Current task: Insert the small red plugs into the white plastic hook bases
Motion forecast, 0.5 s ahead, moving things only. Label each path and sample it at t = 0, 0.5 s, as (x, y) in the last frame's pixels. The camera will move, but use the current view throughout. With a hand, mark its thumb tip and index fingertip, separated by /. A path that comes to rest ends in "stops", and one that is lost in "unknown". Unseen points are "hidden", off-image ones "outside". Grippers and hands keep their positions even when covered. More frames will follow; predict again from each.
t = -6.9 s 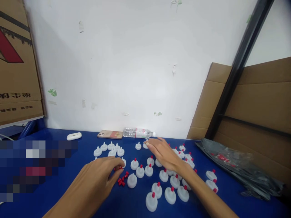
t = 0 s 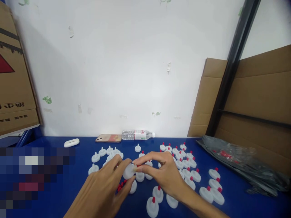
left hand: (127, 174)/(131, 163) (135, 169)/(133, 154)
right hand: (135, 169)/(134, 166) (134, 174)/(133, 173)

